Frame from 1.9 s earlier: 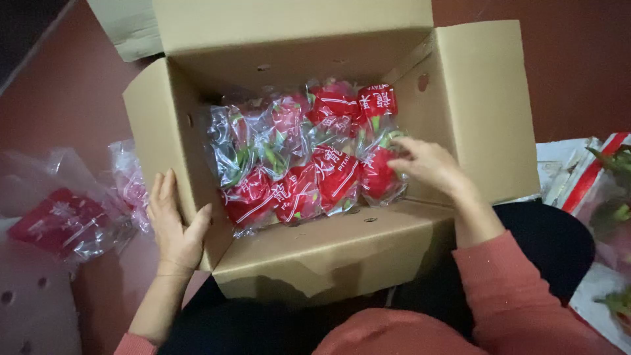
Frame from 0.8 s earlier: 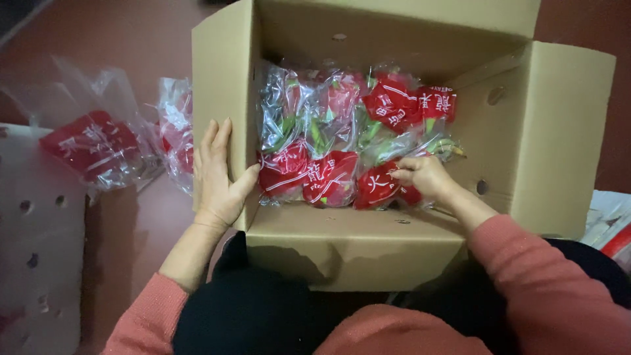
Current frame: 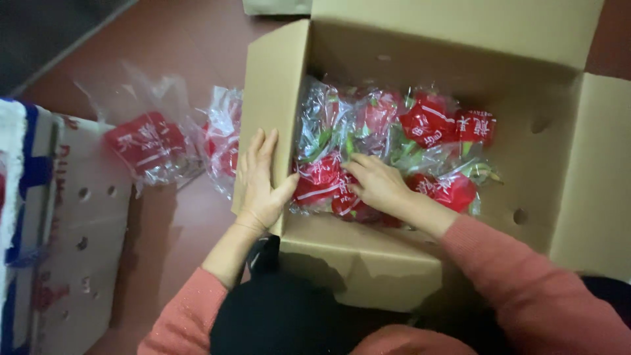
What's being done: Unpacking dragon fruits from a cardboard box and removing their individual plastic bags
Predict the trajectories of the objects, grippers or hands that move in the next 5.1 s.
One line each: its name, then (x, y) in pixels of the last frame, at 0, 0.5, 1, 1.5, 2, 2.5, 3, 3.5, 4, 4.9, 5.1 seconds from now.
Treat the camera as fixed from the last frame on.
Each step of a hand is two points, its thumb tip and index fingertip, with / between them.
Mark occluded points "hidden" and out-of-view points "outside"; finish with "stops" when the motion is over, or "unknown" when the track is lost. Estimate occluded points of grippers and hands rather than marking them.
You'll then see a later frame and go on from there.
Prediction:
dragon fruit in clear bag: (321, 114) (321, 114) (321, 114) (321, 114) (321, 114) (321, 114) (321, 114) (321, 114) (319, 114) (468, 90) (482, 144)
right hand: (349, 187)/(345, 167) (308, 168)/(302, 138) (379, 141)/(386, 128) (368, 140)/(387, 129) (405, 131)/(412, 97) (439, 112)/(442, 83) (396, 112)/(396, 92) (328, 114)/(336, 99) (314, 151)/(334, 151) (530, 89)/(530, 94) (507, 156)/(504, 155)

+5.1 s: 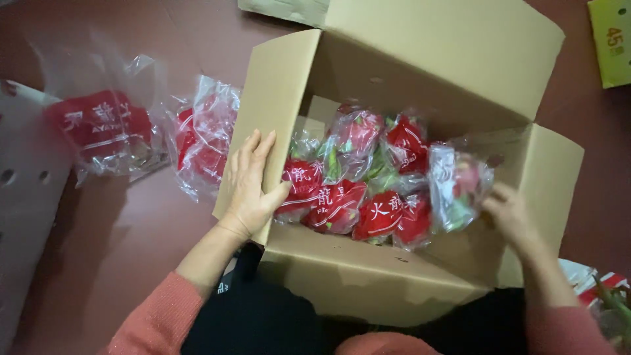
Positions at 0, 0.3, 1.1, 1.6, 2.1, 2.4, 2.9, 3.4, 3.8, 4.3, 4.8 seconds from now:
dragon fruit with long green tips: (301, 181) (301, 181) (301, 181) (293, 173) (306, 187) (333, 212) (578, 298) (502, 242) (489, 242) (497, 258) (527, 294)
clear plastic bag with red label: (301, 183) (301, 183) (301, 183) (294, 174) (309, 190) (338, 222) outside (544, 256) (521, 256) (545, 306) (568, 308)
dragon fruit in clear bag: (456, 184) (445, 194) (455, 191) (455, 191) (455, 191) (455, 191) hidden hidden hidden hidden hidden
left hand: (288, 187)/(273, 135) (289, 186)/(273, 131) (296, 180)/(282, 124) (295, 172)/(280, 117) (297, 175)/(282, 127) (275, 160)/(270, 141) (438, 235)/(495, 241) (417, 220)/(451, 195) (417, 226)/(447, 199) (432, 254)/(455, 196) (474, 296)/(490, 208)
right hand: (476, 198)/(472, 197) (453, 216)/(459, 217) (312, 206)/(292, 190) (293, 140)/(296, 144) (334, 177)/(335, 176) (378, 200)/(387, 194) outside outside outside outside outside/(622, 313)

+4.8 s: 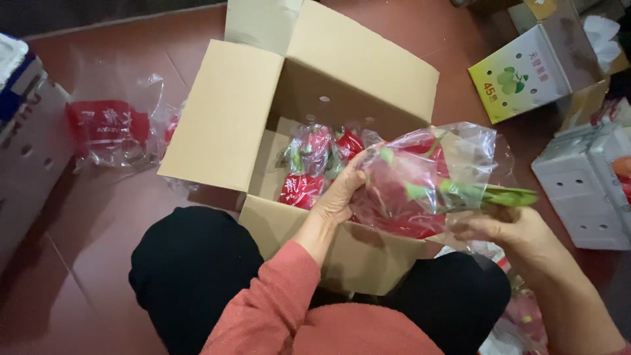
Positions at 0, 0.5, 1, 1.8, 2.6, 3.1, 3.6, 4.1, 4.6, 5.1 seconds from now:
dragon fruit with long green tips: (399, 183) (417, 183) (445, 177) (473, 187) (467, 187) (425, 200) (429, 196) (429, 193) (420, 195) (432, 188)
clear plastic bag with red label: (419, 182) (438, 178) (457, 164) (461, 168) (451, 159) (409, 187) (402, 182) (399, 183) (399, 197) (396, 189)
left hand: (363, 178)/(382, 146) (387, 188)/(389, 143) (384, 190)/(408, 155) (381, 171)/(383, 178) (362, 141)/(348, 116) (399, 123)/(398, 131) (380, 152)/(375, 152) (360, 143)/(358, 151) (442, 180)/(423, 162) (404, 132)/(399, 130)
right hand: (474, 226)/(465, 206) (478, 193)/(474, 176) (522, 173)/(511, 152) (546, 191)/(551, 168) (543, 189)/(555, 168) (447, 208)/(464, 193) (441, 214)/(456, 199) (430, 214)/(438, 196) (419, 212)/(431, 204) (415, 213)/(424, 202)

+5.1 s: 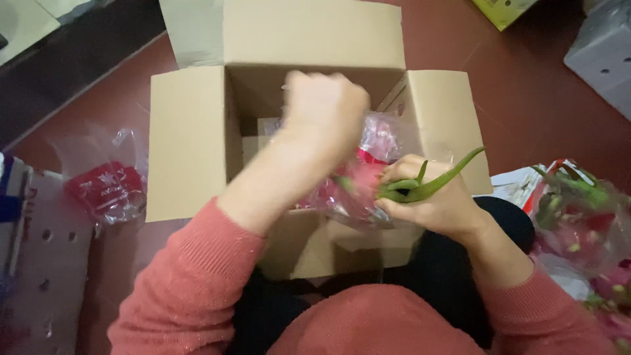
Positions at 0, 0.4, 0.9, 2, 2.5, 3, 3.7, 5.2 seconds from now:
dragon fruit with long green tips: (365, 187) (360, 179) (379, 155) (423, 146) (425, 105) (445, 58) (419, 151) (319, 120)
clear plastic bag with red label: (345, 187) (336, 173) (344, 161) (350, 160) (375, 161) (336, 173) (274, 180) (274, 180)
left hand: (343, 114)/(340, 113) (292, 118)/(273, 51) (300, 180)/(300, 178) (291, 167)/(291, 171) (328, 182)/(326, 183) (286, 190)/(287, 193) (343, 164)/(399, 174) (270, 126)/(308, 119)
right hand: (380, 202)/(386, 187) (378, 198)/(378, 179) (433, 161)/(435, 130) (463, 130)/(484, 111) (480, 102)/(513, 79) (545, 68)/(555, 55) (521, 135)/(511, 98) (377, 108)/(355, 39)

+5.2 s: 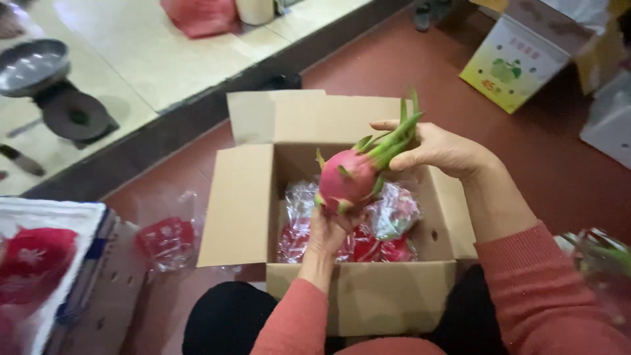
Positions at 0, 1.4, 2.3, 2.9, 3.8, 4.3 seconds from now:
dragon fruit with long green tips: (349, 178) (329, 189) (433, 226) (438, 206) (343, 184) (357, 173)
clear plastic bag with red label: (301, 227) (301, 227) (301, 227) (301, 227) (301, 227) (333, 225)
left hand: (311, 184)/(340, 179) (318, 199)/(342, 207) (318, 213)/(321, 207) (297, 190)/(309, 183) (316, 229)/(316, 232) (316, 239)/(317, 243)
right hand: (392, 169)/(374, 124) (330, 176)/(313, 155) (454, 205)/(452, 198) (462, 184)/(463, 177) (378, 154)/(379, 159) (398, 154)/(387, 166)

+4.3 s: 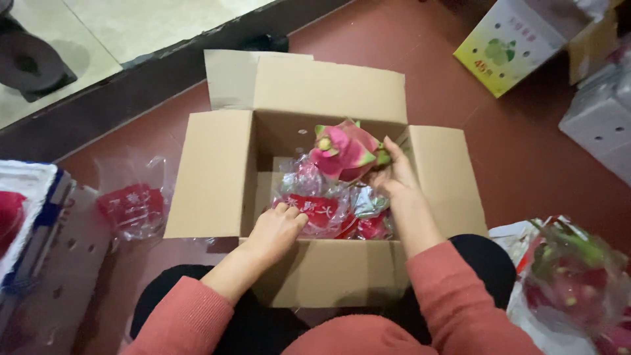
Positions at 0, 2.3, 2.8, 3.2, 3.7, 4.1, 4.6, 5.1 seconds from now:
dragon fruit with long green tips: (345, 152) outside outside outside outside (567, 337) hidden hidden
clear plastic bag with red label: (315, 207) (284, 194) (281, 192) (278, 190) (286, 194) (309, 207) (281, 240) (283, 245)
left hand: (297, 221)/(297, 226) (270, 223)/(272, 212) unknown
right hand: (391, 135)/(377, 146) outside outside outside outside unknown

